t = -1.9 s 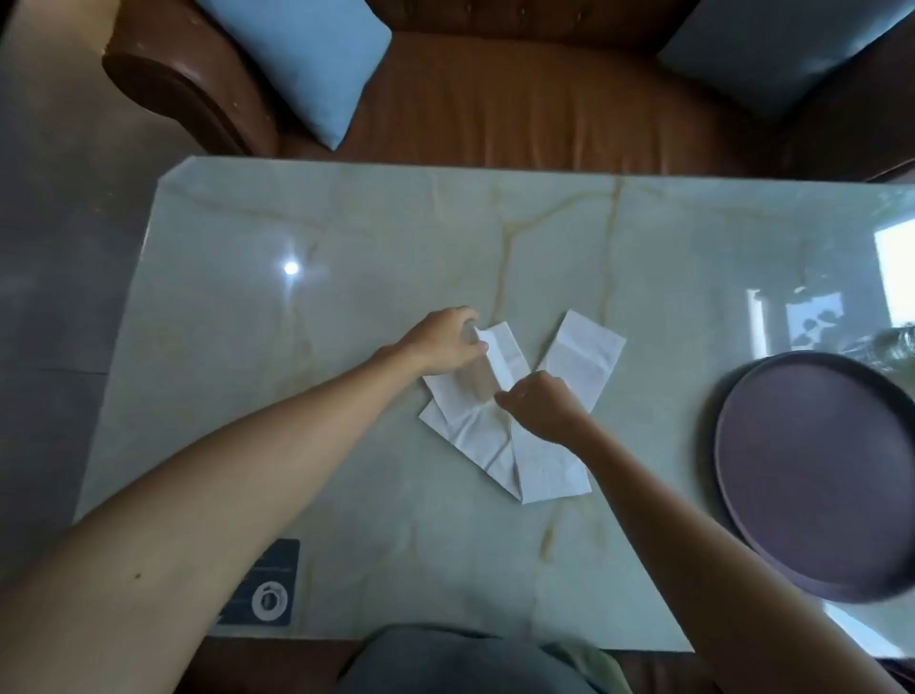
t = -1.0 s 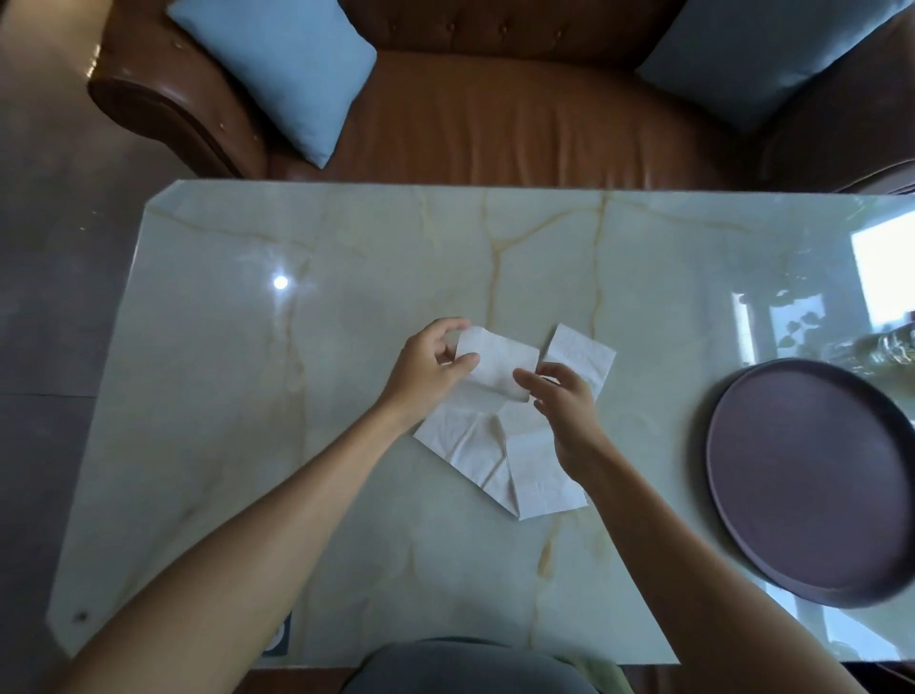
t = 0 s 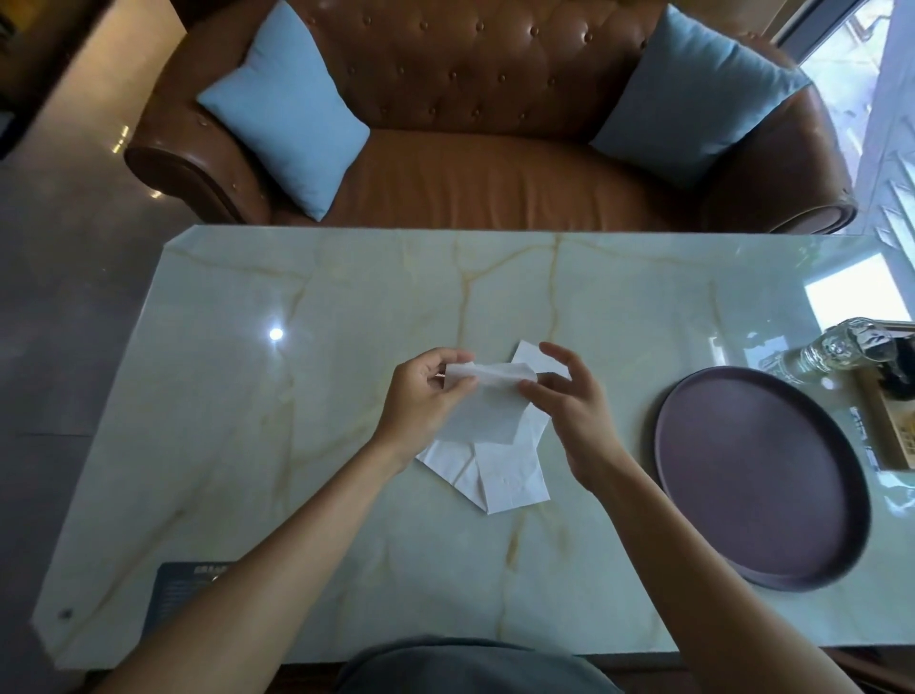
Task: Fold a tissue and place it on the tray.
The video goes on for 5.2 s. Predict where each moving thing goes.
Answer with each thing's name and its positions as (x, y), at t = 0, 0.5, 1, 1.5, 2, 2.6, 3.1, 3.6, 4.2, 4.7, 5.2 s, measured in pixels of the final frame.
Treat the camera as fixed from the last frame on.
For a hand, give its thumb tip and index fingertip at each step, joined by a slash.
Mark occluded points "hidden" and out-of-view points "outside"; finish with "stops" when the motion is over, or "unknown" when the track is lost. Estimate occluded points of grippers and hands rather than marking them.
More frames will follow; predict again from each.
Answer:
white paper tissue: (486, 401) (489, 402) (479, 408) (489, 397) (481, 390) (486, 404) (484, 407) (481, 407) (491, 405) (518, 418) (618, 421)
left hand: (475, 379)/(469, 359) (470, 384)/(474, 379) (452, 362)/(450, 367) (460, 365)/(451, 363) (466, 393)/(476, 381) (479, 388)/(485, 394) (466, 369)/(477, 402) (457, 370)/(441, 413) (471, 361)/(444, 403) (503, 372)/(470, 408) (611, 388)/(588, 407)
right hand: (524, 384)/(537, 347) (521, 381)/(516, 380) (547, 353)/(535, 378) (512, 388)/(513, 394) (532, 377)/(523, 379) (511, 386)/(512, 401) (500, 364)/(524, 407) (506, 379)/(527, 414) (521, 381)/(487, 414) (549, 402)/(543, 434) (664, 429)/(647, 441)

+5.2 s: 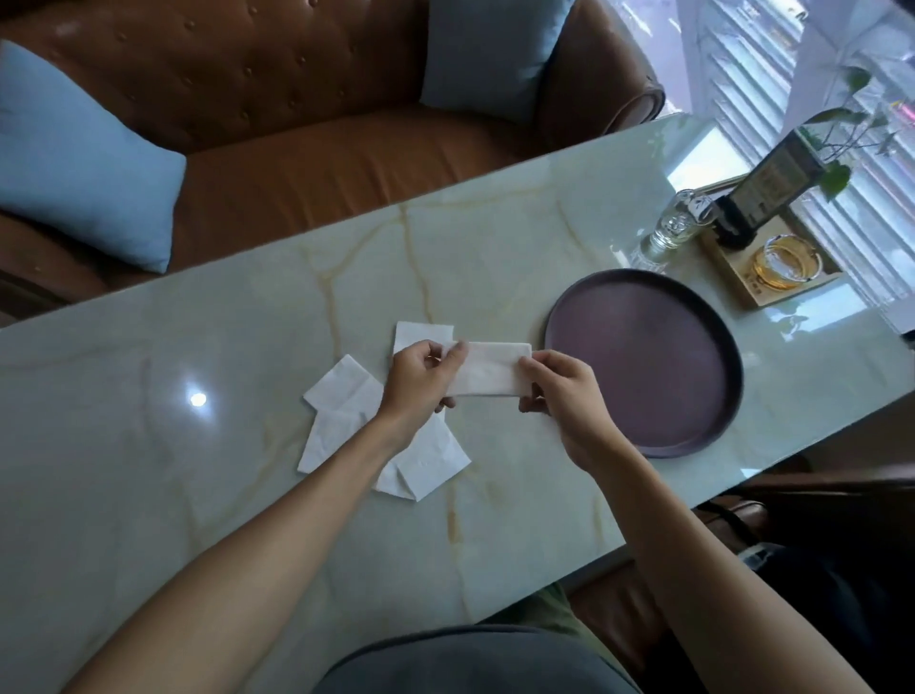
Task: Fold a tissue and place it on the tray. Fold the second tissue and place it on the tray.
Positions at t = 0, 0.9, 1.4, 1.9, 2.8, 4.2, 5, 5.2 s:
white paper tissue: (488, 369) (637, 356) (635, 361) stops
white paper tissue: (429, 456) (429, 456) (429, 456) (429, 456) (414, 445) (372, 378) (376, 360) (382, 365)
left hand: (463, 343)/(450, 369) (611, 345)/(609, 348) (606, 351)/(594, 349) (476, 335)/(457, 337) (392, 440)/(374, 432) (339, 349)/(355, 367) (370, 356)/(388, 350) (349, 342)/(392, 343)
right hand: (525, 361)/(516, 378) (666, 365)/(662, 368) (665, 360)/(670, 365) (503, 328)/(512, 322) (421, 424)/(427, 418) (400, 300)/(394, 309) (397, 317)/(396, 343) (406, 318)/(410, 338)

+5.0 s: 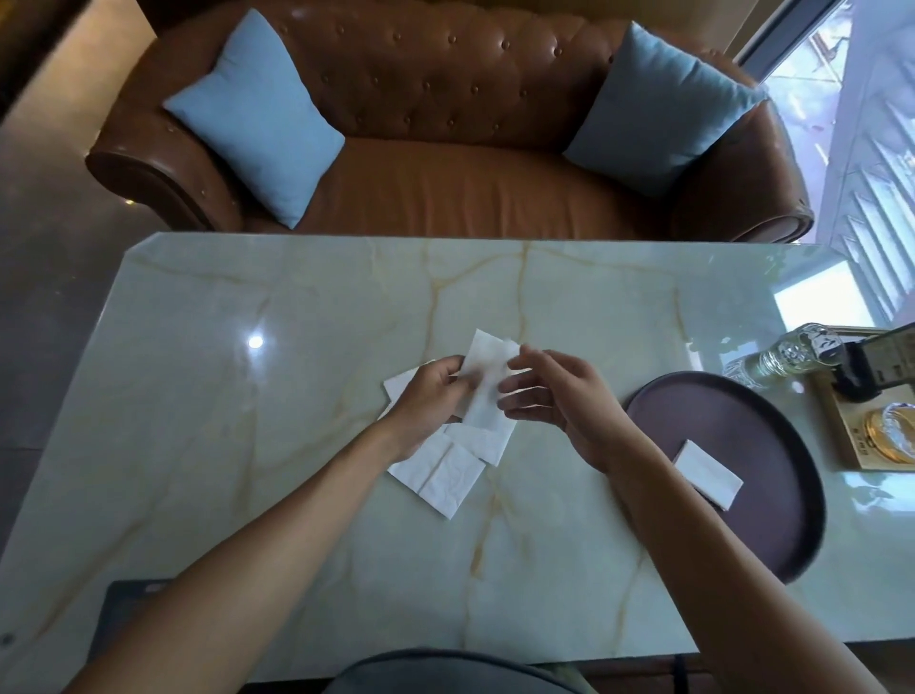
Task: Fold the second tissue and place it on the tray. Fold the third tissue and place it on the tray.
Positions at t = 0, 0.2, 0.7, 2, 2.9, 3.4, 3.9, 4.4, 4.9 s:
white paper tissue: (488, 381) (491, 387) (498, 410) (553, 391) (743, 452) (728, 472) (716, 472) stops
left hand: (479, 374)/(495, 374) (465, 354)/(500, 369) (507, 367)/(515, 396) (519, 354)/(506, 392) (709, 424)/(704, 432) (697, 451)/(695, 448) (683, 449)/(680, 448) (672, 421)/(664, 426) (545, 330)/(523, 333)
right hand: (523, 350)/(508, 372) (529, 354)/(523, 373) (514, 359)/(538, 394) (609, 371)/(585, 398) (763, 467)/(756, 471) (751, 489)/(743, 493) (738, 493)/(735, 494) (726, 451)/(728, 459) (578, 372)/(594, 366)

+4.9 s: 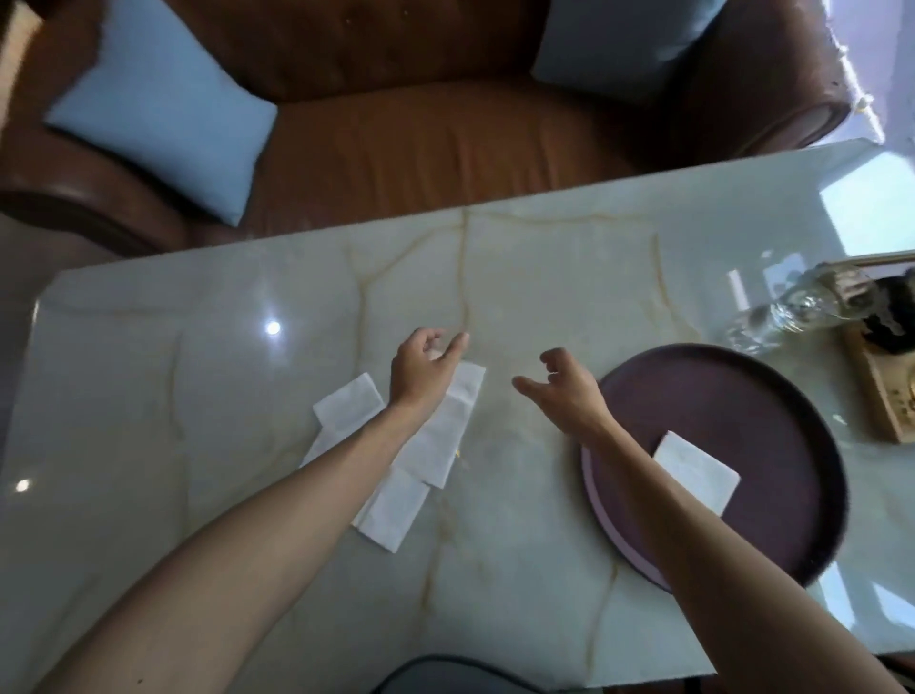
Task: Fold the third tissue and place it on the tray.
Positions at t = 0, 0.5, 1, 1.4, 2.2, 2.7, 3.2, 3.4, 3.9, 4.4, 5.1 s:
white paper tissue: (442, 426) (433, 420) (429, 408) (411, 373) (392, 395) (401, 391) (398, 406) (402, 421) (391, 396) (401, 395) (412, 403)
left hand: (465, 336)/(447, 338) (426, 383)/(407, 375) (409, 381)/(408, 395) (384, 355)/(380, 341) (375, 386)/(379, 363) (363, 381)/(365, 356) (373, 370)/(382, 382) (363, 365)/(380, 372) (340, 345)/(352, 359) (363, 374)/(368, 357) (351, 365)/(399, 381)
right hand: (513, 379)/(541, 361) (454, 410)/(466, 413) (451, 403)/(458, 408) (439, 362)/(446, 341) (426, 386)/(416, 365) (430, 373)/(417, 364) (424, 365)/(420, 369) (430, 362)/(426, 368) (474, 339)/(452, 351) (431, 398)/(445, 376) (449, 363)/(469, 372)

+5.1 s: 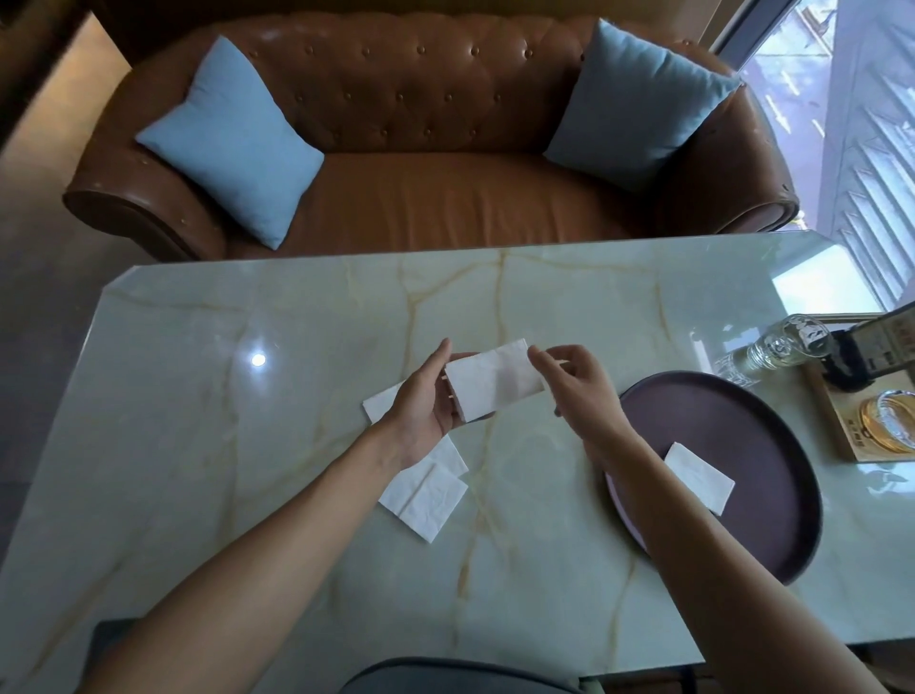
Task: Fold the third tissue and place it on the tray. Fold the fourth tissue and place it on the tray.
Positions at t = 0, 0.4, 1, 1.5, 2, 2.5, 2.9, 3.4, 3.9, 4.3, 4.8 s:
white paper tissue: (495, 379) (502, 391) (504, 399) (490, 392) (600, 415) (699, 458) (700, 474) stops
left hand: (450, 343)/(484, 361) (483, 357)/(490, 383) (477, 352)/(465, 395) (451, 345)/(440, 385) (587, 360)/(564, 393) (670, 438)/(670, 440) (674, 449)/(672, 450) (673, 452)/(667, 444) (675, 451)/(673, 447) (652, 423)/(643, 420) (483, 375)/(481, 375)
right hand: (533, 345)/(540, 359) (522, 360)/(519, 387) (524, 355)/(545, 396) (597, 348)/(580, 387) (619, 422)/(618, 433) (731, 474)/(718, 473) (731, 490)/(722, 491) (733, 490)/(727, 496) (744, 493)/(737, 499) (738, 443)/(742, 447) (546, 376)/(553, 366)

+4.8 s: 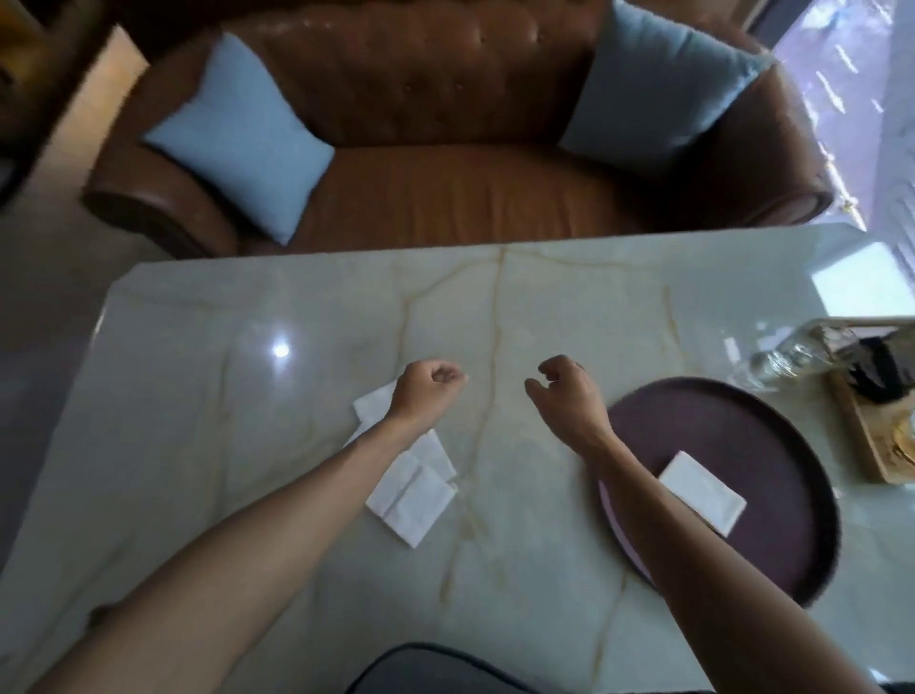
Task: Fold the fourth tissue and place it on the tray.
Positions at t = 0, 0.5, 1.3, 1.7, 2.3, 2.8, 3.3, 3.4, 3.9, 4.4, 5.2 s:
white paper tissue: (405, 491) (405, 491) (391, 487) (408, 467) (468, 473) (490, 439) (489, 443) (487, 442) (490, 440) (481, 434) (474, 441)
left hand: (465, 379)/(464, 380) (353, 453)/(342, 458) (376, 486)/(364, 489) (398, 477)/(403, 474) (419, 464)/(445, 453) (464, 447)/(456, 468) (470, 457)/(461, 412) (467, 460)/(458, 405) (471, 446)/(470, 417) (466, 434)/(471, 423) (443, 409)/(468, 391)
right hand: (530, 382)/(541, 371) (404, 456)/(419, 434) (415, 480)/(419, 487) (443, 454)/(429, 456) (502, 462)/(486, 450) (520, 450)/(516, 447) (518, 441)/(523, 445) (517, 447)/(526, 428) (515, 446)/(537, 402) (515, 434)/(526, 403) (496, 420)/(495, 426)

